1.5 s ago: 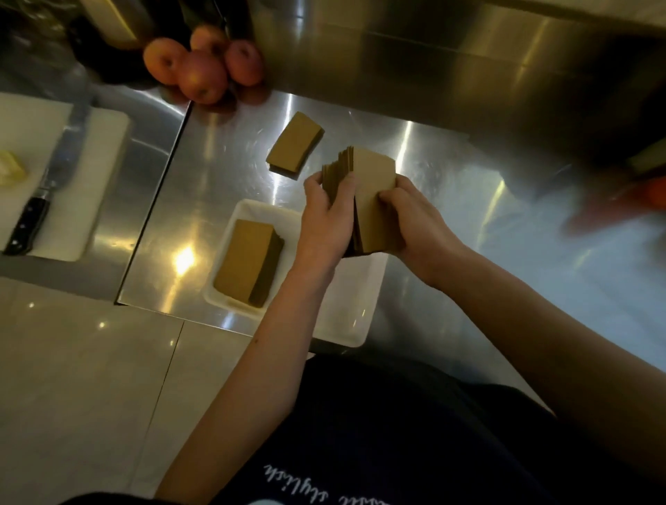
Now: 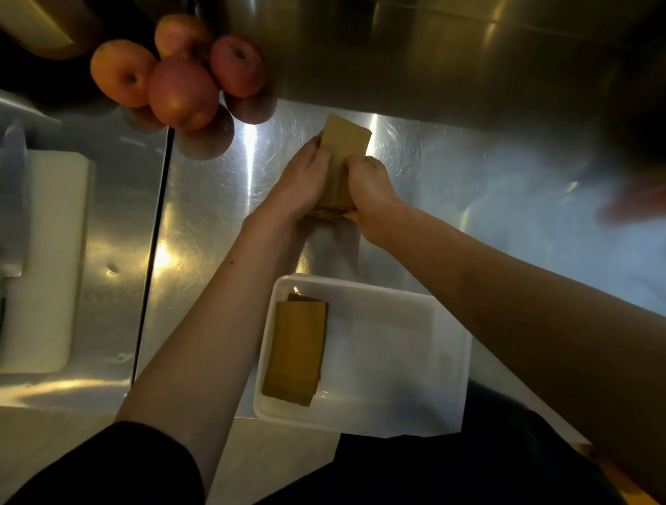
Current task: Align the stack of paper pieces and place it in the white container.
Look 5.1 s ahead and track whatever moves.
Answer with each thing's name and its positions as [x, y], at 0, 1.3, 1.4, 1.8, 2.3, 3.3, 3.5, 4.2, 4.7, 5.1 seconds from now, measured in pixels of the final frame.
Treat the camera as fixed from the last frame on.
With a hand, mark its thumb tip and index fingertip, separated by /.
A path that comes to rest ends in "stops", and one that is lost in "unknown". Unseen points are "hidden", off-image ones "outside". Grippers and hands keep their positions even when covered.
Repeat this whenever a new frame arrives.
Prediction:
thick stack of brown paper pieces: [340, 165] [422, 212] [450, 222] [571, 286] [621, 305] [615, 315] [614, 314] [584, 292] [635, 296] [615, 316]
left hand: [325, 144]/[327, 136] [428, 205]/[398, 197] [459, 220]/[429, 208] [582, 289]/[551, 246] [616, 329]/[589, 270] [622, 311]/[575, 284] [630, 305]/[568, 280] [530, 303]/[501, 274] outside/[594, 270] [616, 352]/[579, 279]
right hand: [350, 165]/[343, 163] [447, 199]/[440, 193] [480, 211]/[471, 206] [599, 282]/[577, 268] [646, 328]/[630, 277] [652, 310]/[603, 289] [656, 310]/[602, 289] outside/[631, 295] [651, 290]/[620, 289] outside/[604, 290]

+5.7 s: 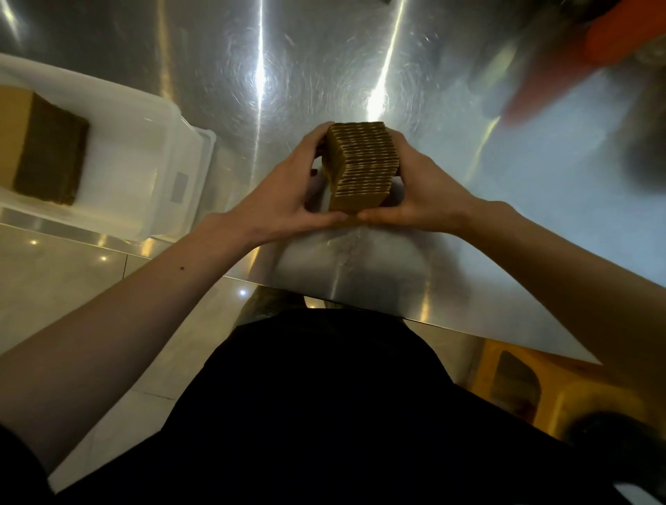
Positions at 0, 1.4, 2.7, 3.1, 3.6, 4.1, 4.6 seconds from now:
thick stack of brown paper pieces: [360, 166] [377, 159] [379, 158] [379, 159] [379, 159] [381, 157] [341, 162]
left hand: [354, 214]/[336, 125] [368, 198]/[340, 121] [378, 197]/[355, 128] [375, 197]/[357, 126] [375, 199]/[363, 138] [371, 207]/[361, 141] [335, 195]/[321, 141]
right hand: [355, 213]/[361, 132] [369, 202]/[377, 133] [370, 202]/[388, 133] [373, 202]/[391, 132] [370, 202]/[380, 138] [378, 202]/[388, 137] [343, 187]/[351, 142]

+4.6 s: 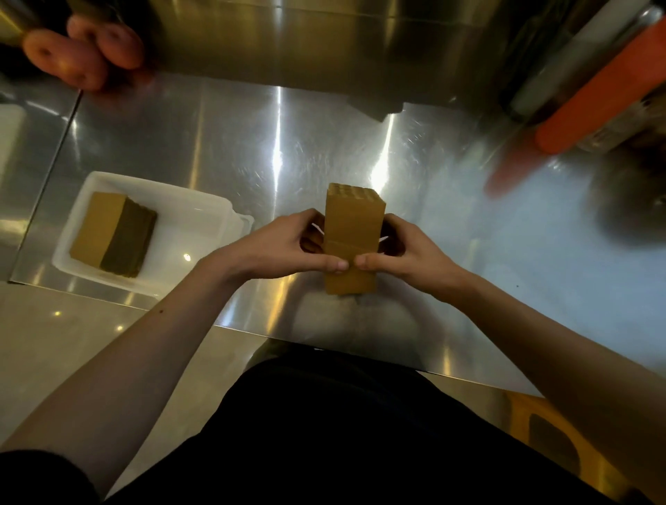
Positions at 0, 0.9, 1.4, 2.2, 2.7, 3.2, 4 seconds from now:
thick stack of brown paper pieces: [353, 237] [164, 232] [167, 235] [217, 242] [210, 242] [211, 241] [217, 235]
left hand: [350, 263]/[337, 222] [132, 235]/[177, 235] [152, 235]/[188, 239] [204, 241]/[212, 246] [202, 240]/[210, 245] [202, 233]/[214, 225] [213, 225]/[221, 221]
right hand: [355, 256]/[360, 222] [139, 239]/[184, 233] [136, 225]/[201, 225] [219, 223]/[214, 235] [214, 219]/[216, 230] [218, 219]/[220, 231] [220, 215]/[219, 227]

